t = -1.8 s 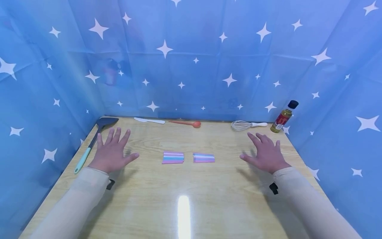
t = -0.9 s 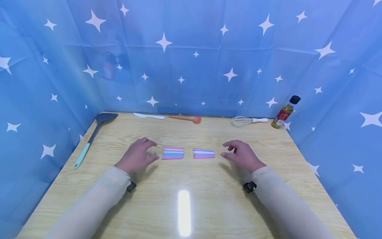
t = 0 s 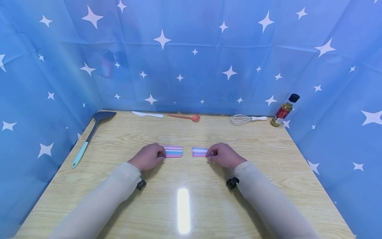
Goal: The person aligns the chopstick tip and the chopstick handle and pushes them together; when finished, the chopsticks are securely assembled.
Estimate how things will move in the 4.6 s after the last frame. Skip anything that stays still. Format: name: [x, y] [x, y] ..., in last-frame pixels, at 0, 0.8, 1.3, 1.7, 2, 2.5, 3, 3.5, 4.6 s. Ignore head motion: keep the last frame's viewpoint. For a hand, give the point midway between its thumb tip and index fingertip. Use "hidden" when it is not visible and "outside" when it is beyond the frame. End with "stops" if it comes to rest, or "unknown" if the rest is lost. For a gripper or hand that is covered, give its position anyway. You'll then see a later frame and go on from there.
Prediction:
pink chopstick handle: [172, 157] [172, 161] [178, 155] [180, 147] [182, 147] [182, 148] [182, 148] [182, 149] [180, 147]
pink chopstick tip: [202, 157] [203, 158] [203, 155] [202, 150] stops
left hand: [169, 158] [168, 161] [174, 155] [177, 149] stops
right hand: [212, 158] [215, 160] [215, 157] [212, 152] [212, 149] stops

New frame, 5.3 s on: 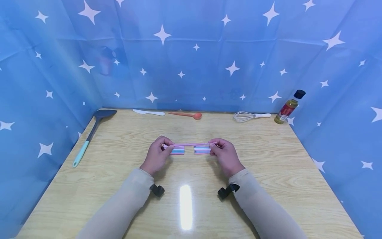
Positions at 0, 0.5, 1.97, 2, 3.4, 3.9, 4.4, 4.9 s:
pink chopstick handle: [179, 145] [168, 139] [161, 140] stops
pink chopstick tip: [201, 143] [188, 136] [175, 135] stops
left hand: [178, 146] [164, 141] [171, 151] [171, 152] [171, 157] [175, 153] [175, 152] [176, 149]
right hand: [214, 144] [216, 141] [216, 151] [215, 151] [218, 160] [214, 154] [214, 154] [213, 150]

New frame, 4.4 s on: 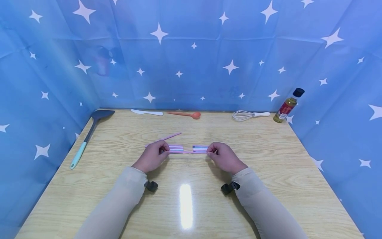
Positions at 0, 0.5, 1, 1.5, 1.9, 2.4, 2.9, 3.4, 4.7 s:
pink chopstick handle: [178, 153] [179, 149] [180, 147] [179, 147] [176, 146] [158, 137] [155, 140] stops
pink chopstick tip: [200, 153] [200, 149] [201, 147] [200, 147] [198, 145] [177, 131] [173, 134] stops
left hand: [174, 152] [174, 150] [175, 148] [175, 149] [172, 147] [154, 140] [149, 141] [156, 142] [170, 154]
right hand: [213, 154] [212, 150] [212, 147] [211, 147] [211, 145] [213, 144] [213, 144] [214, 149] [212, 156]

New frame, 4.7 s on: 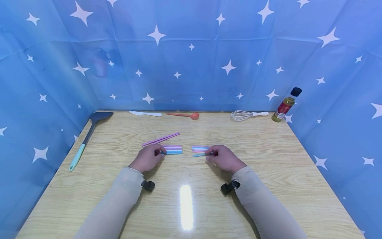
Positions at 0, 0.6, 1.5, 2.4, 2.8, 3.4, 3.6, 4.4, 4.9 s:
blue chopstick handle: [172, 153] [171, 158] [178, 154] [180, 151] [178, 148] [176, 145] [176, 145] [167, 140] [152, 140]
blue chopstick tip: [202, 155] [205, 160] [199, 154] [201, 150] [200, 147] [198, 145] [198, 145] [188, 136] [169, 133]
left hand: [169, 155] [168, 159] [174, 156] [175, 152] [173, 149] [172, 147] [171, 147] [161, 143] [147, 141]
right hand: [211, 157] [216, 161] [210, 156] [209, 151] [210, 148] stops

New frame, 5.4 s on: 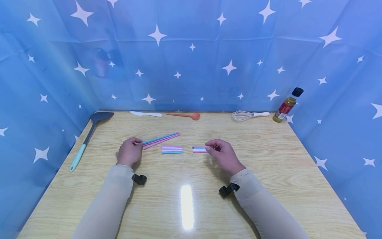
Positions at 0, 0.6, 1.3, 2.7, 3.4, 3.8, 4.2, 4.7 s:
left hand: [146, 142] [149, 145] [148, 146] [171, 154] [170, 154] [169, 155] [167, 157] [169, 153]
right hand: [211, 147] [211, 147] [212, 148] [215, 151] [217, 151] stops

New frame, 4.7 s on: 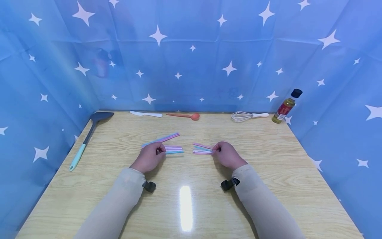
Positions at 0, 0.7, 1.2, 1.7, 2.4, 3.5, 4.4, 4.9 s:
blue chopstick handle: [174, 153] [176, 151] [176, 151] [177, 148] [175, 145] [157, 138] [152, 141] [153, 141]
blue chopstick tip: [204, 149] [198, 151] [198, 151] [198, 148] [197, 144] [176, 132] [168, 134] [169, 135]
left hand: [169, 153] [171, 152] [171, 152] [171, 149] [171, 145] [152, 140] [148, 143] [151, 144]
right hand: [218, 152] [213, 153] [212, 153] [211, 148] [211, 144] [216, 140] [215, 141] [214, 144]

